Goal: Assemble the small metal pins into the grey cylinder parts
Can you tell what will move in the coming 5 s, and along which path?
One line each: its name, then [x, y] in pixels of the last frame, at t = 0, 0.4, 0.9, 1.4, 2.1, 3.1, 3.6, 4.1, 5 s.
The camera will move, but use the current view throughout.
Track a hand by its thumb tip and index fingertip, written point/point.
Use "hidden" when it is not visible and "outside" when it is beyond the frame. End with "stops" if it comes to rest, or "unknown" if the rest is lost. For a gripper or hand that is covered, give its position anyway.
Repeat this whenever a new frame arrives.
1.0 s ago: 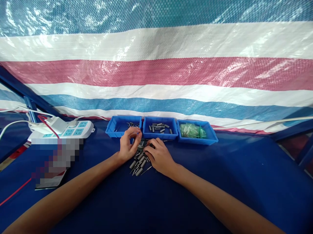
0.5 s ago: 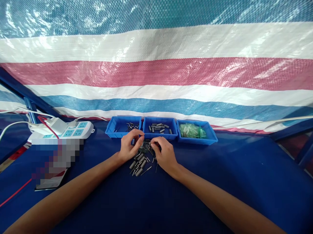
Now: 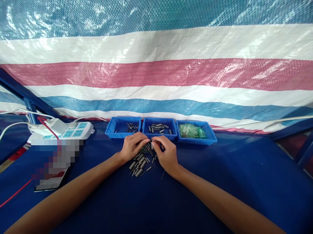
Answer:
left hand: [148, 141]/[149, 141] [143, 138]/[143, 132] [144, 138]/[141, 135] [144, 139]/[142, 139] [144, 138]/[142, 136] [143, 139]/[144, 135] [148, 140]/[147, 138] stops

